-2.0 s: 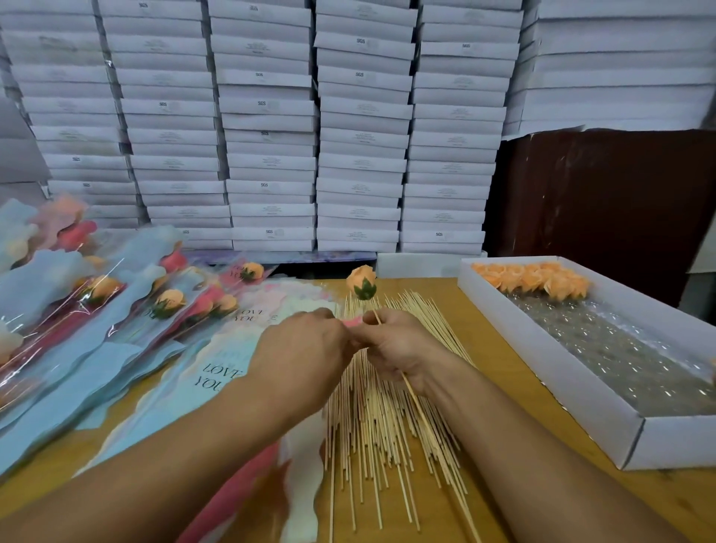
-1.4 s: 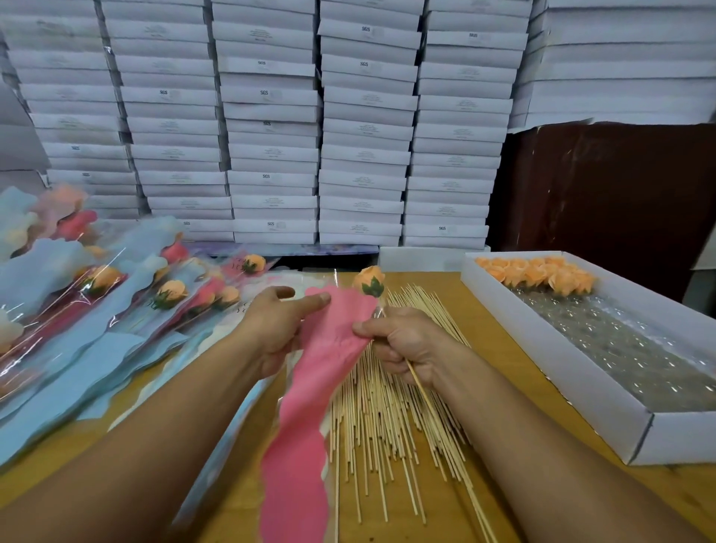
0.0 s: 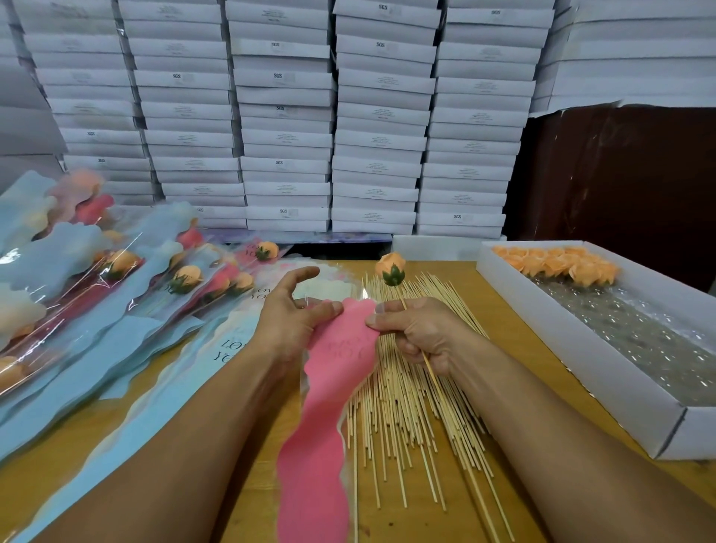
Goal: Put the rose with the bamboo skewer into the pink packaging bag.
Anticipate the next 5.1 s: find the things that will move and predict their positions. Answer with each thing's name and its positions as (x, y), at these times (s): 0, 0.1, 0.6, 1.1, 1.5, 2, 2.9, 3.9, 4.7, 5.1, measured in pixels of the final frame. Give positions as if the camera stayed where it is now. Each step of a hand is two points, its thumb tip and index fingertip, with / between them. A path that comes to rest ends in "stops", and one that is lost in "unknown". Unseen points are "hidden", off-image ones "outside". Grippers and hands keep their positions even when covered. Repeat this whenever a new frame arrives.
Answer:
orange rose on bamboo skewer: (392, 270) (391, 270) (392, 270) (396, 268) (398, 267) (395, 266) (414, 222) (415, 187) (344, 235) (342, 255)
pink packaging bag: (319, 420) (319, 420) (319, 421) (319, 421) (320, 422) (320, 423) (325, 448) (300, 456) (383, 431) (379, 434)
left hand: (341, 308)/(323, 270) (341, 307)/(327, 269) (336, 306)/(332, 298) (338, 295)/(335, 274) (339, 293)/(340, 284) (335, 292)/(338, 313) (348, 327)/(361, 341) (355, 349)/(352, 368) (345, 304)/(357, 315) (356, 306)/(372, 315)
right hand: (367, 325)/(376, 317) (367, 325)/(376, 317) (364, 325)/(377, 316) (364, 328)/(380, 314) (363, 327)/(381, 313) (366, 326)/(378, 318) (410, 261)/(392, 260) (409, 229)/(398, 225) (341, 279)/(326, 285) (352, 271)/(335, 290)

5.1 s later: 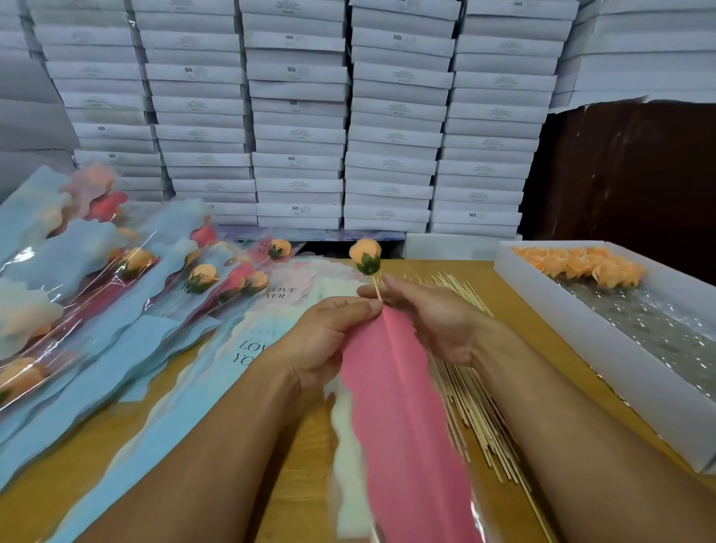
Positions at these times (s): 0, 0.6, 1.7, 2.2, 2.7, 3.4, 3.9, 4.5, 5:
orange rose on bamboo skewer: (366, 256) (389, 298) (380, 338) (326, 319) (351, 269) (404, 236) (215, 172) hidden hidden
pink packaging bag: (407, 442) (403, 459) (359, 451) (393, 422) (411, 399) (390, 364) (158, 280) hidden hidden
left hand: (382, 309)/(397, 318) (402, 327)/(392, 335) (381, 295)/(366, 307) (318, 264)/(306, 284) (332, 262)/(287, 241) (404, 318)/(391, 307) (170, 235)/(178, 237) unknown
right hand: (377, 273)/(358, 292) (380, 287)/(391, 280) (373, 270)/(366, 310) (369, 384)/(388, 386) (374, 324)/(381, 328) (411, 277)/(406, 293) (406, 289)/(401, 292) unknown

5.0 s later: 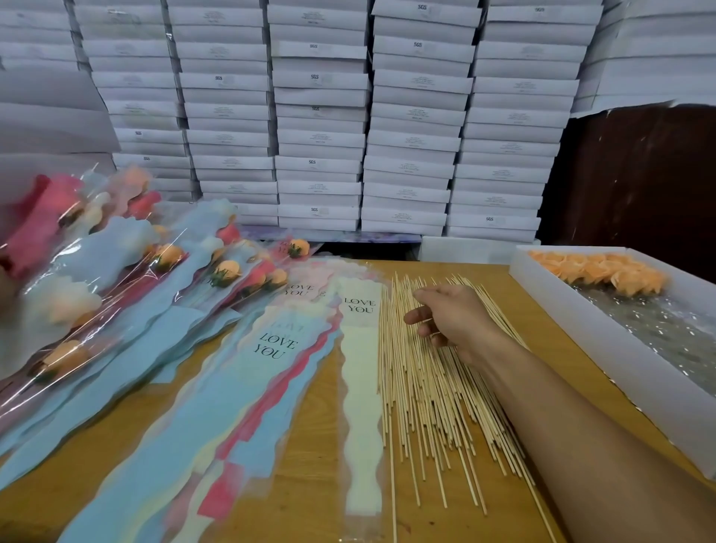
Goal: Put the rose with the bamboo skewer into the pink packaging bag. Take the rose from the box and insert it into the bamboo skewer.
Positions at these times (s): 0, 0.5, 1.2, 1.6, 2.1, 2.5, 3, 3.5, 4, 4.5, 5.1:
orange rose head: (634, 281) (634, 281) (634, 281) (634, 281) hidden hidden hidden (618, 244) (468, 277) (426, 288) (416, 286)

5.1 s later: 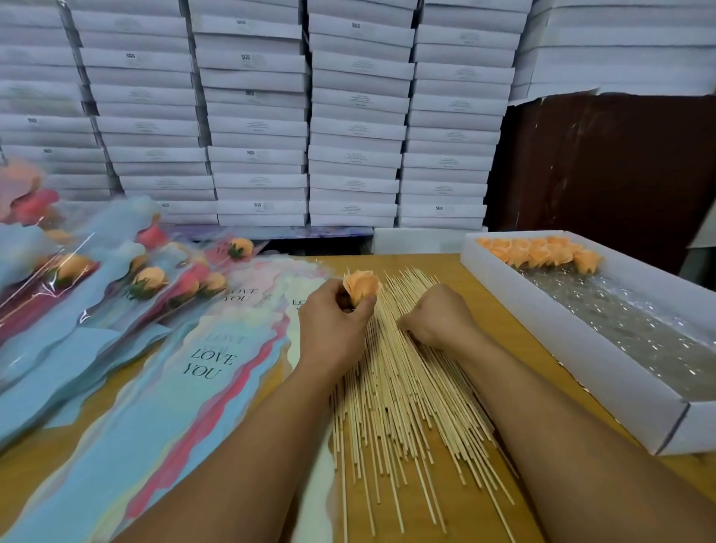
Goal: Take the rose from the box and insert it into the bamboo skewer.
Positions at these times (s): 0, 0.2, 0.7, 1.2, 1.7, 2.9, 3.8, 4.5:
orange rose head: (360, 287) (359, 287) (356, 290) (333, 277) (327, 265) (344, 270) (378, 261) (364, 270)
bamboo skewer: hidden hidden (466, 401) (459, 404) (433, 414) (434, 413) (458, 401) (447, 412)
left hand: (371, 290)/(363, 291) (371, 290)/(364, 292) (369, 289)/(361, 299) (337, 270)/(348, 280) (332, 260)/(347, 268) (350, 269)/(360, 276) (294, 288)/(284, 298) (234, 334)/(231, 340)
right hand: (403, 321)/(417, 324) (401, 322)/(419, 324) (401, 310)/(406, 319) (387, 288)/(380, 300) (355, 298)/(340, 296) (357, 299)/(354, 314) (387, 283)/(378, 295) (378, 293)/(369, 304)

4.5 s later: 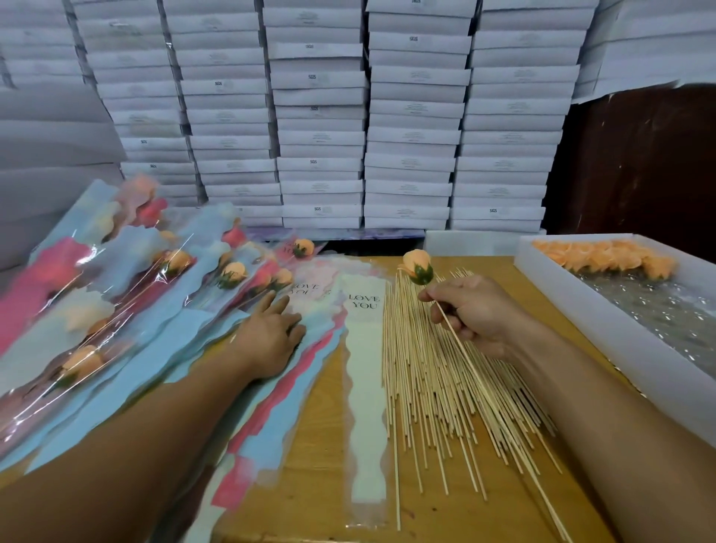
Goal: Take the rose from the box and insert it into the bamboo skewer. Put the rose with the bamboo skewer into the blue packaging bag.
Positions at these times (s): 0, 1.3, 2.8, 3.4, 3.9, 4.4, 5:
orange rose head: (417, 266) (459, 245) (434, 272) (439, 266) (471, 191) (486, 184) (407, 235)
bamboo skewer: (492, 403) (486, 395) (495, 399) (509, 402) (452, 290) (441, 279) (424, 360)
blue LOVE YOU packaging bag: (229, 397) (409, 430) (407, 440) (429, 460) (394, 458) (378, 449) (420, 444)
left hand: (300, 320)/(297, 326) (391, 283)/(363, 287) (389, 302)/(380, 313) (389, 302)/(379, 317) (401, 313)/(389, 331) (396, 322)/(391, 333) (401, 303)/(388, 318)
right hand: (429, 290)/(420, 300) (422, 291)/(435, 278) (411, 309)/(412, 307) (445, 293)/(426, 300) (466, 222)/(448, 211) (472, 216)/(457, 213) (403, 262)/(388, 270)

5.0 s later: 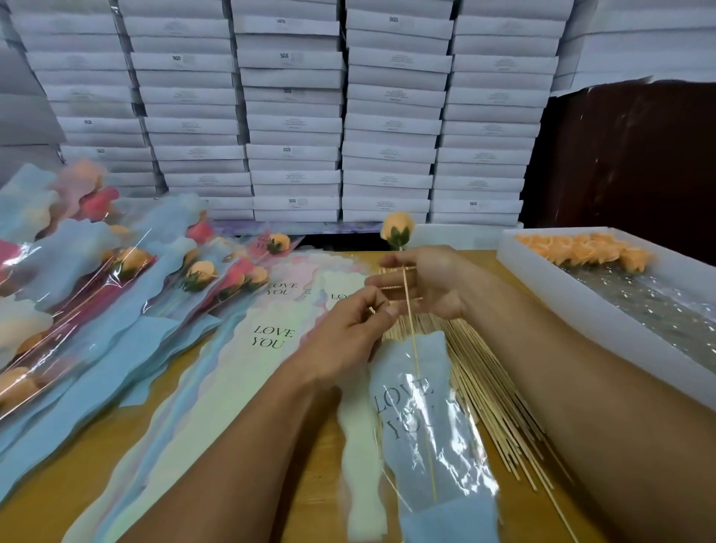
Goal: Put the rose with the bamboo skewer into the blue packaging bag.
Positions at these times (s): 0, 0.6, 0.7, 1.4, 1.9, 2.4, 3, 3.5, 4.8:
orange rose head: (397, 230) (375, 247) (383, 251) (395, 294) (390, 339) (412, 295) (451, 271) (375, 223) hidden
bamboo skewer: (417, 364) (400, 385) (403, 392) (405, 423) (400, 437) (392, 362) (427, 319) (371, 267) hidden
blue LOVE YOU packaging bag: (439, 476) (421, 468) (419, 476) (420, 483) (409, 474) (366, 437) (378, 419) (362, 382) hidden
left hand: (395, 305)/(382, 322) (392, 298)/(390, 325) (396, 301)/(396, 326) (396, 299)/(381, 323) (385, 289)/(374, 311) (383, 277)/(380, 301) (391, 416)/(377, 415) (366, 355)/(361, 349) unknown
right hand: (393, 259)/(377, 268) (395, 256)/(380, 290) (409, 248)/(396, 255) (394, 275)/(395, 289) (372, 325)/(372, 322) (399, 291)/(421, 254) (434, 259)/(459, 253) (350, 325)/(350, 332) unknown

